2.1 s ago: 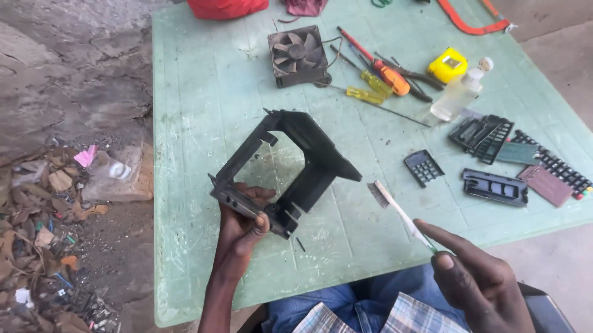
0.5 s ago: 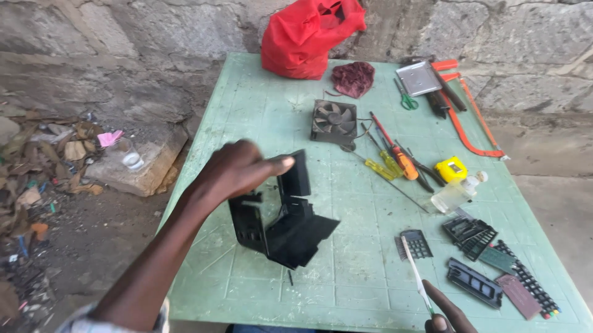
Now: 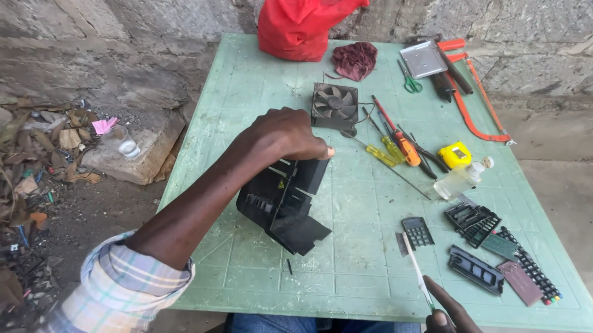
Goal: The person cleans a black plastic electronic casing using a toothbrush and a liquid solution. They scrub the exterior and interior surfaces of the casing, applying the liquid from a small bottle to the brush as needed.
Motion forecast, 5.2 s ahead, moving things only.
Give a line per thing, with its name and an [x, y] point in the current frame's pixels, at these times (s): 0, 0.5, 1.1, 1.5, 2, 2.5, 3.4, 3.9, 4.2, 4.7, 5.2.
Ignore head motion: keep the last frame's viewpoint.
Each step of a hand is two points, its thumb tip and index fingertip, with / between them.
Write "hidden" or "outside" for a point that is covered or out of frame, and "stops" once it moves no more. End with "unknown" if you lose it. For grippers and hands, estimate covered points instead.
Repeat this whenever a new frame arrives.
black plastic casing: [283, 202] [305, 181] [293, 177] [296, 176] [312, 177] [336, 155] [340, 157] [342, 162] [342, 158] [338, 161] [336, 162]
white and green toothbrush: hidden [414, 275] [359, 233] [307, 209] [319, 218] [350, 184] [324, 204] [320, 202] [316, 203] [327, 201] [355, 190]
left hand: [327, 156]/[304, 150] [315, 175]/[307, 140] [288, 160]/[278, 144] [303, 169]/[281, 140] [390, 129]/[335, 135] [343, 146]/[327, 115] [343, 148]/[331, 118] stops

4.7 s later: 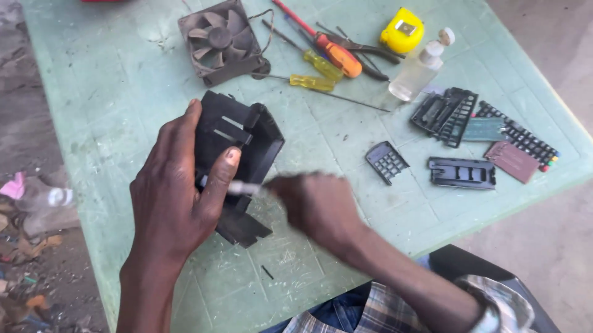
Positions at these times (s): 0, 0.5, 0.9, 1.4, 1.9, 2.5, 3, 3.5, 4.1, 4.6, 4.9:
black plastic casing: [237, 162] [236, 166] [238, 165] [239, 163] [240, 160] [217, 201] [189, 242] [196, 239] [190, 242] [192, 236] [197, 231]
white and green toothbrush: [267, 191] [294, 158] [277, 179] [258, 202] [286, 204] [329, 229] [269, 241] [265, 277] [271, 293] [237, 300] [252, 290]
left hand: [229, 151]/[197, 102] [228, 151]/[196, 103] [228, 153]/[197, 104] [228, 152]/[199, 102] [227, 149]/[196, 100] [206, 216]/[159, 151] [189, 305]/[118, 265] [195, 292]/[137, 264] [193, 291]/[135, 264] [197, 289]/[140, 265] [200, 286]/[137, 266]
right hand: [292, 169]/[274, 168] [300, 164]/[289, 162] [287, 180]/[269, 177] [283, 216]/[250, 202] [296, 214]/[281, 207] [340, 238]/[320, 221] [291, 251]/[267, 236] [290, 287]/[264, 273] [300, 301]/[274, 283] [265, 317]/[241, 296] [271, 304]/[250, 293]

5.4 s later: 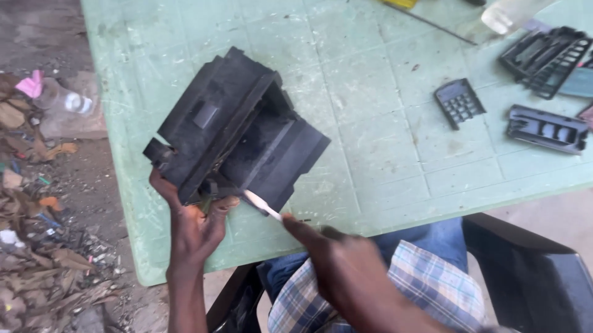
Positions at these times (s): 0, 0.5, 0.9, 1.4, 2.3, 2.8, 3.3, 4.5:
black plastic casing: [236, 132] [235, 141] [234, 135] [231, 136] [236, 135] [235, 139] [241, 120] [248, 97]
white and green toothbrush: [283, 219] [328, 254] [298, 225] [292, 208] [287, 165] [343, 182] [474, 148] [468, 157]
left hand: [229, 194]/[170, 160] [232, 196]/[184, 168] [231, 194]/[192, 160] [226, 196]/[195, 169] [227, 192]/[172, 155] [230, 192]/[178, 154] [187, 163]/[213, 160] [207, 169]/[259, 150]
right hand: [324, 251]/[286, 218] [365, 285]/[318, 232] [346, 258]/[291, 217] [336, 216]/[282, 200] [310, 168]/[287, 159] [364, 195]/[349, 182] [487, 169]/[475, 151] [477, 168]/[464, 155]

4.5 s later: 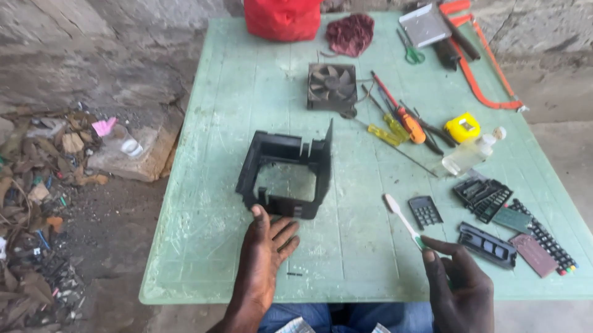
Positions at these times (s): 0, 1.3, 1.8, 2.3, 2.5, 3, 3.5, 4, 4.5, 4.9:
black plastic casing: [287, 174] [291, 169] [293, 177] [288, 173] [290, 175] [288, 166] [297, 184] [283, 181] [277, 185] [276, 185]
white and green toothbrush: [417, 239] [434, 248] [428, 251] [410, 239] [376, 227] [368, 233] stops
small clear bottle with white flip cap: [468, 155] [468, 155] [468, 155] [468, 155] [468, 155] [468, 155] [470, 157] [382, 152] [324, 166] [323, 168]
left hand: [252, 209]/[281, 211] [302, 237]/[293, 207] [251, 233]/[238, 188] [300, 249]/[294, 209] [313, 242]/[300, 206] [256, 189]/[266, 182] [262, 200]/[268, 197] [232, 213]/[265, 185] [238, 221]/[259, 187] [237, 219]/[258, 188]
right hand: [427, 253]/[421, 244] [449, 266]/[443, 259] [440, 266]/[436, 259] [410, 253]/[414, 251] [382, 248]/[383, 232] [445, 232]/[455, 216] [467, 166]/[497, 149] [391, 169]/[385, 138] [345, 174]/[315, 160] [347, 174]/[313, 161]

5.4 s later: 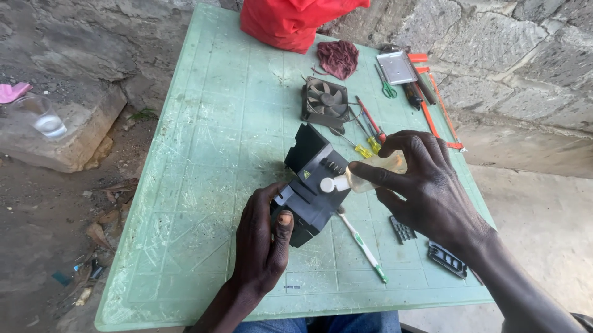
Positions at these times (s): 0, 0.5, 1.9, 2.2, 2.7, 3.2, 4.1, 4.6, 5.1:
white and green toothbrush: [360, 242] [360, 242] [360, 242] [360, 242] [360, 242] [360, 242] [358, 238] [421, 239] [372, 225]
small clear bottle with white flip cap: [373, 173] [371, 173] [375, 173] [396, 167] [490, 173] [465, 177] stops
left hand: [285, 215]/[288, 186] [285, 214]/[288, 188] [285, 214]/[288, 188] [285, 214]/[286, 188] [318, 235]/[269, 183] [303, 231]/[261, 184] [308, 230]/[269, 184] [312, 232]/[276, 184] [310, 234]/[275, 186]
right hand: [382, 179]/[351, 167] [387, 173]/[349, 169] [379, 186]/[354, 171] [390, 179]/[380, 156] [478, 173]/[494, 166] [455, 179]/[472, 172] [362, 253]/[366, 248] [421, 250]/[414, 232] [387, 236]/[375, 215]

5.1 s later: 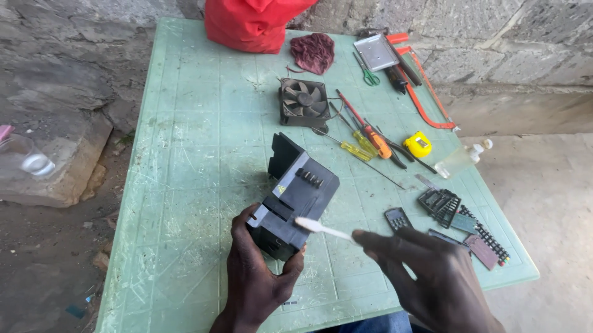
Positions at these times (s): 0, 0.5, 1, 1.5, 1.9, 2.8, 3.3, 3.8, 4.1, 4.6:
white and green toothbrush: [359, 239] [362, 229] [353, 220] [323, 246] [319, 241] [338, 236] [333, 201] [344, 215] [342, 202] [354, 256]
left hand: [299, 253]/[255, 208] [296, 252]/[255, 214] [295, 253]/[256, 215] [301, 252]/[254, 219] [298, 256]/[259, 223] [296, 254]/[255, 224] [293, 250]/[251, 222] [294, 252]/[257, 229] [294, 252]/[255, 226] [292, 249]/[252, 223]
right hand: [375, 249]/[360, 229] [371, 252]/[357, 233] [361, 241]/[349, 223] [337, 259]/[320, 242] [339, 255]/[324, 240] [354, 251]/[340, 235] [350, 217]/[336, 203] [355, 226]/[344, 212] [350, 224]/[340, 208] [369, 268]/[361, 253]

